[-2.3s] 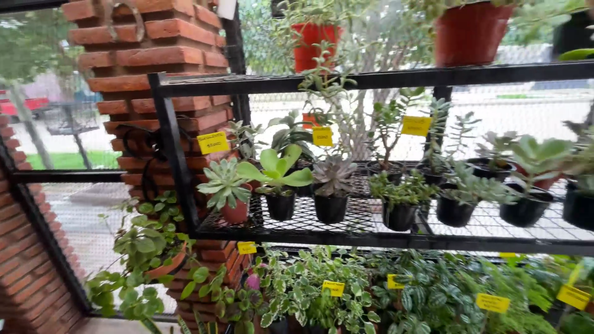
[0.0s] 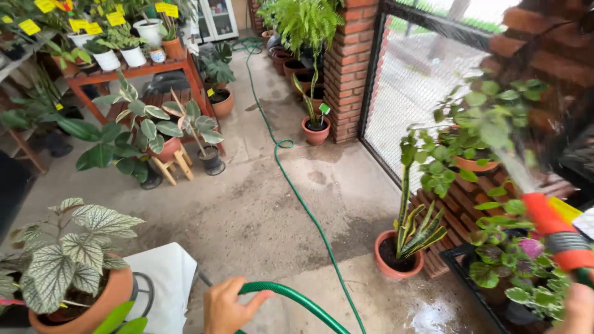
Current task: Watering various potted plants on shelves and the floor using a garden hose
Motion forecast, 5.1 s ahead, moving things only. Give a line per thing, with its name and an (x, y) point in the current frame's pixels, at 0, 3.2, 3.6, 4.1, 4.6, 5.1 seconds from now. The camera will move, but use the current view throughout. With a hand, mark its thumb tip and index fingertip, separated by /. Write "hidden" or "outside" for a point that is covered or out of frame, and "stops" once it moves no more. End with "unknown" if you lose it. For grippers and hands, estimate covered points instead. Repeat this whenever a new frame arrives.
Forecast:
green garden hose with orange nozzle: (292, 295) (212, 99) (223, 115) (215, 119) (199, 129) (195, 134)
right hand: (565, 283)/(569, 270) (202, 90)/(202, 89) (204, 97)/(204, 96) (198, 101)/(199, 99) (179, 105)/(181, 104) (180, 110)/(182, 108)

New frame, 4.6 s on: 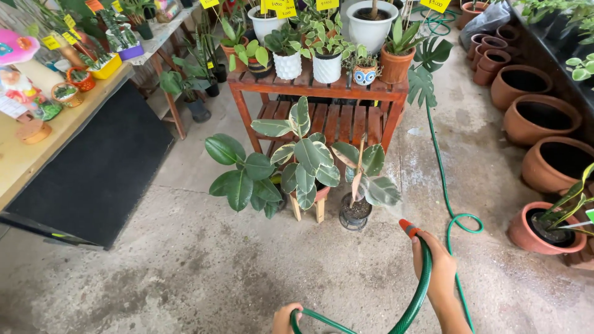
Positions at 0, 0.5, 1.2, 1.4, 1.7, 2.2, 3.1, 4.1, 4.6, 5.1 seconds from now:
green garden hose with orange nozzle: (424, 278) (411, 283) (368, 302) (367, 298) (369, 297) (371, 295) (370, 290) (357, 263) (347, 257) (332, 245)
left hand: (302, 314)/(304, 308) (279, 310)/(286, 308) outside outside outside outside outside unknown
right hand: (415, 241)/(417, 233) (407, 239)/(410, 231) (380, 244)/(378, 238) (376, 242)/(371, 238) (378, 243)/(374, 238) (377, 241)/(375, 237) (378, 233)/(374, 226) (364, 231)/(361, 224) (355, 223)/(355, 217) (333, 201)/(333, 193)

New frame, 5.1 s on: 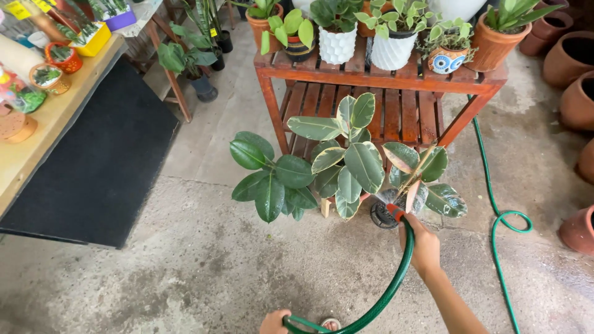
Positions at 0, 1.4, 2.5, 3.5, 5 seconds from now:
green garden hose with orange nozzle: (400, 275) (383, 289) (379, 301) (434, 279) (321, 268)
left hand: (291, 317)/(289, 322) (289, 333)/(289, 328) outside (299, 324)/(305, 316) (240, 312)/(249, 314)
right hand: (404, 225)/(403, 213) (356, 215)/(357, 202) (370, 245)/(370, 236) (427, 198)/(426, 192) (294, 211)/(296, 199)

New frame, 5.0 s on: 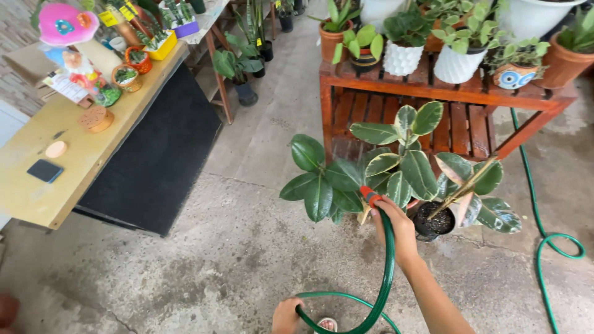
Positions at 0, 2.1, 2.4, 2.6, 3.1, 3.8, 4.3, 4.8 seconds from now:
green garden hose with orange nozzle: (388, 271) (331, 299) (354, 295) (380, 304) (390, 301) (420, 297) (436, 289) (418, 280)
right hand: (374, 212)/(375, 201) (325, 251)/(322, 248) (351, 247)/(355, 240) (386, 261)/(382, 258) (397, 250)/(393, 245) (422, 242)/(421, 233) (424, 247)/(421, 240) (418, 232)/(416, 228)

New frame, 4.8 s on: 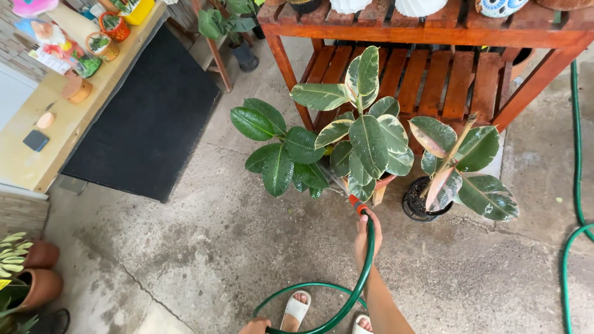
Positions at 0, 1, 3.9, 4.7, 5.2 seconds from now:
green garden hose with orange nozzle: (366, 269) (264, 222) (292, 238) (303, 240) (291, 243)
small yellow withered leaf: hidden hidden (375, 208) (386, 221) (380, 220)
left hand: (268, 333)/(269, 333) (255, 236)/(250, 238) (288, 249)/(282, 257) (299, 250)/(289, 254) (288, 254)/(279, 261)
right hand: (364, 216)/(365, 210) (345, 220)/(342, 214) (381, 217)/(380, 216) (403, 238)/(401, 225) (382, 228)/(385, 227)

